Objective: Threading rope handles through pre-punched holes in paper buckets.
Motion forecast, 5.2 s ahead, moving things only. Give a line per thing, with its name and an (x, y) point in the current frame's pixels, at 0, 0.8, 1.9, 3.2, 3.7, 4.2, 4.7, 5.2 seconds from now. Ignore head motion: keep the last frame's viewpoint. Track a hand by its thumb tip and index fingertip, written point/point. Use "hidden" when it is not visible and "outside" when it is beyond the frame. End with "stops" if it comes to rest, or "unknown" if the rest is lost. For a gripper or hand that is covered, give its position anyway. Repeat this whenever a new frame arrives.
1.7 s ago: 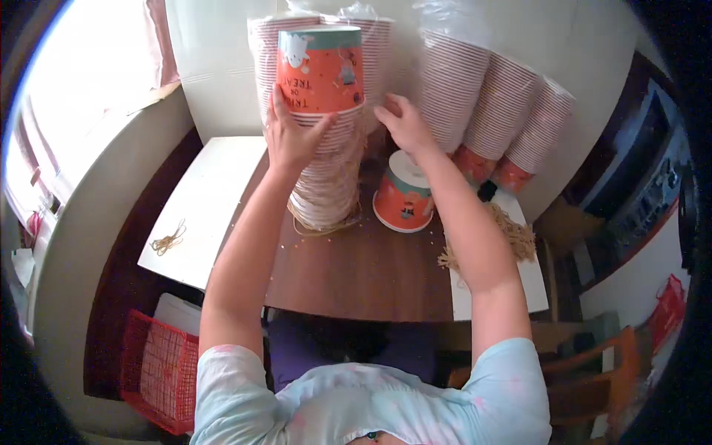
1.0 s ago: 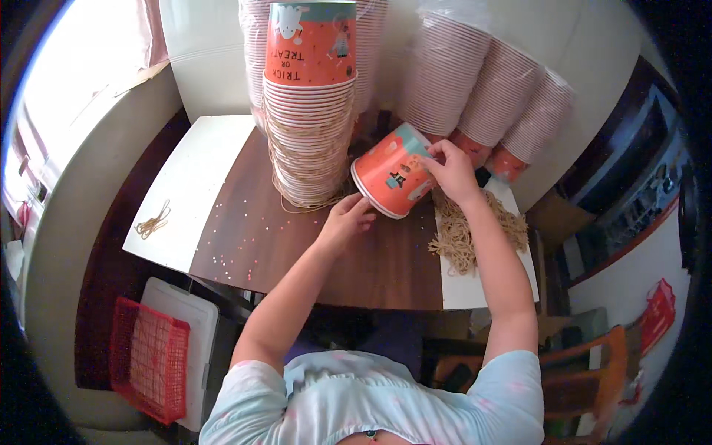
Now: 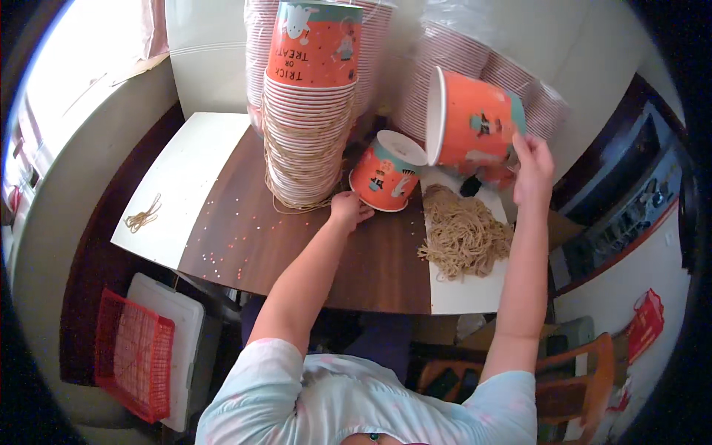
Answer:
orange Halloween paper bucket: (473, 120) (361, 234) (367, 270) (367, 288) (363, 288) (357, 286) (357, 291) (354, 279)
left hand: (360, 189)/(363, 193) (313, 226)/(317, 209) (326, 236)/(333, 222) (332, 241)/(339, 235) (335, 237)/(336, 240) (330, 241)/(327, 238) (332, 246)/(326, 244) (334, 234)/(323, 229)
right hand: (515, 138)/(516, 138) (419, 242)/(408, 235) (425, 249)/(418, 225) (417, 255)/(404, 241) (413, 257)/(400, 245) (405, 258)/(396, 245) (406, 261)/(395, 246) (399, 249)/(387, 236)

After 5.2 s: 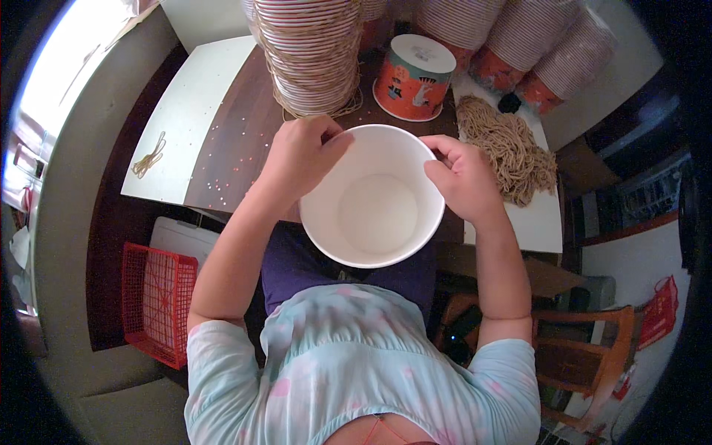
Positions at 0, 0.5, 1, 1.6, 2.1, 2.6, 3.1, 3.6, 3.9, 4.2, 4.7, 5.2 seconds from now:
orange Halloween paper bucket: (373, 197) (377, 178) (366, 157) stops
piece of tan twine: hidden hidden hidden hidden (531, 81) (478, 59) (432, 162) (417, 177) (414, 176) (411, 177) (416, 186) (435, 155)
left hand: (349, 144)/(337, 139) (342, 128)/(331, 134) (318, 118)/(314, 115) (300, 123)/(297, 111) (345, 86)/(347, 79) (455, 67)/(462, 72) (403, 155)/(407, 174) (394, 153)/(402, 175) (389, 154)/(397, 182) (394, 160)/(397, 190) (396, 182)/(391, 190) (367, 113)/(376, 104)
right hand: (428, 163)/(414, 147) (422, 145)/(404, 131) (447, 125)/(445, 123) (482, 201)/(481, 195) (543, 52)/(538, 57) (510, 37)/(503, 44) (467, 141)/(464, 87) (411, 169)/(406, 156) (416, 173)/(417, 167) (414, 178)/(416, 170) (409, 186)/(414, 178) (395, 104)/(395, 104)

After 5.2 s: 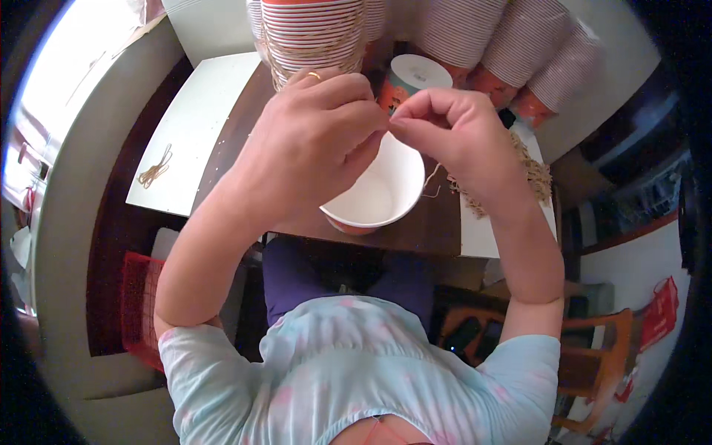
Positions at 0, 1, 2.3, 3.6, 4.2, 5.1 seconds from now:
orange Halloween paper bucket: (369, 184) (364, 180) (376, 174) (406, 172) (407, 165) (407, 163)
piece of tan twine: (428, 172) (325, 142) (329, 150) (362, 208) (370, 208) (373, 212)
left hand: (368, 136)/(376, 128) (316, 136)/(325, 139) (321, 152)/(320, 154) (342, 222)/(347, 222) (364, 234)/(365, 227) (367, 214)/(375, 193)
right hand: (393, 127)/(393, 126) (335, 149)/(339, 154) (333, 147)/(335, 151) (355, 241)/(358, 235) (364, 224)/(371, 225) (373, 231)/(375, 226)

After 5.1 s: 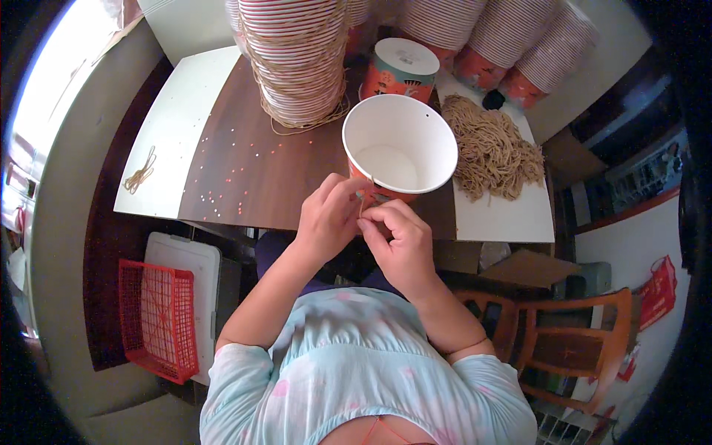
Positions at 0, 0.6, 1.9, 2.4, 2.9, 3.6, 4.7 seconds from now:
orange Halloween paper bucket: (397, 148) (385, 146) (334, 143) stops
piece of tan twine: (364, 200) (364, 199) (337, 200) stops
left hand: (358, 202)/(365, 181) (360, 209)/(358, 204) (329, 211)/(332, 214) (322, 211)/(320, 208) (320, 208)/(321, 209) (326, 208)/(327, 211) (327, 209)/(331, 211)
right hand: (365, 220)/(368, 215) (381, 205)/(384, 197) (352, 205)/(344, 198) (341, 217)/(348, 190) (367, 217)/(369, 205) (349, 207)/(354, 202) (350, 199)/(334, 200)

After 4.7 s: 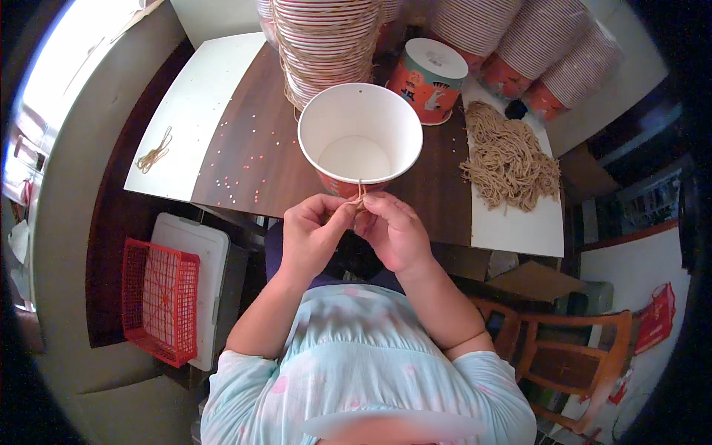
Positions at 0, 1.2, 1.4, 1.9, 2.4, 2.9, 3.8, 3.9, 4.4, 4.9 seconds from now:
right hand: (372, 197)/(356, 196) (369, 201)/(360, 202) (370, 198)/(360, 200) (368, 193)/(360, 190) (379, 194)/(388, 189) (368, 205)/(369, 196) (366, 215)/(364, 208) (366, 213)/(364, 205) (360, 210)/(364, 199) (364, 204)/(370, 202)

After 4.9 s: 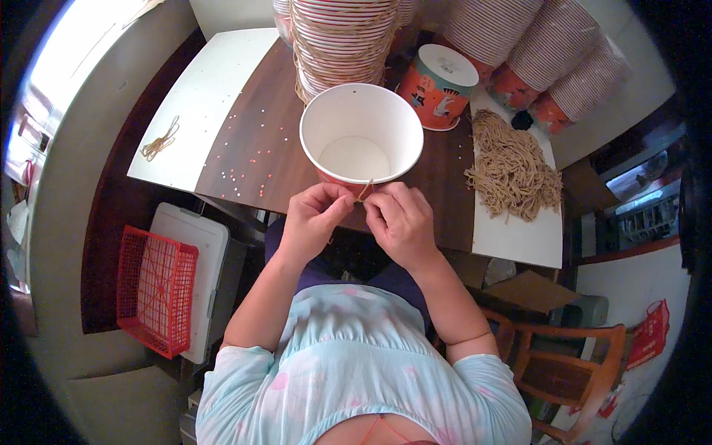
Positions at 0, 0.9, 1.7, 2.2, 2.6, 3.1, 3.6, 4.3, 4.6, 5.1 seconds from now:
orange Halloween paper bucket: (362, 138) (362, 139) (361, 142) (364, 138) (365, 141) (407, 149) stops
piece of tan twine: (364, 195) (363, 200) (368, 224) (386, 237) (391, 236) (363, 225) (431, 221) (415, 219) (390, 234) (393, 239)
left hand: (348, 196)/(351, 198) (348, 210)/(353, 208) (360, 255)/(363, 256) (381, 295)/(388, 291) (381, 296)/(390, 293) (271, 272)/(276, 279) (347, 279)/(347, 282) (370, 279)/(370, 280) (346, 218)/(372, 245) (372, 243)/(377, 255)
right hand: (369, 204)/(375, 202) (373, 202)/(379, 199) (364, 212)/(366, 208) (372, 186)/(376, 181) (387, 187)/(392, 182) (446, 196)/(452, 180) (368, 275)/(367, 267) (350, 288)/(351, 240) (390, 239)/(391, 233) (394, 244)/(395, 239)

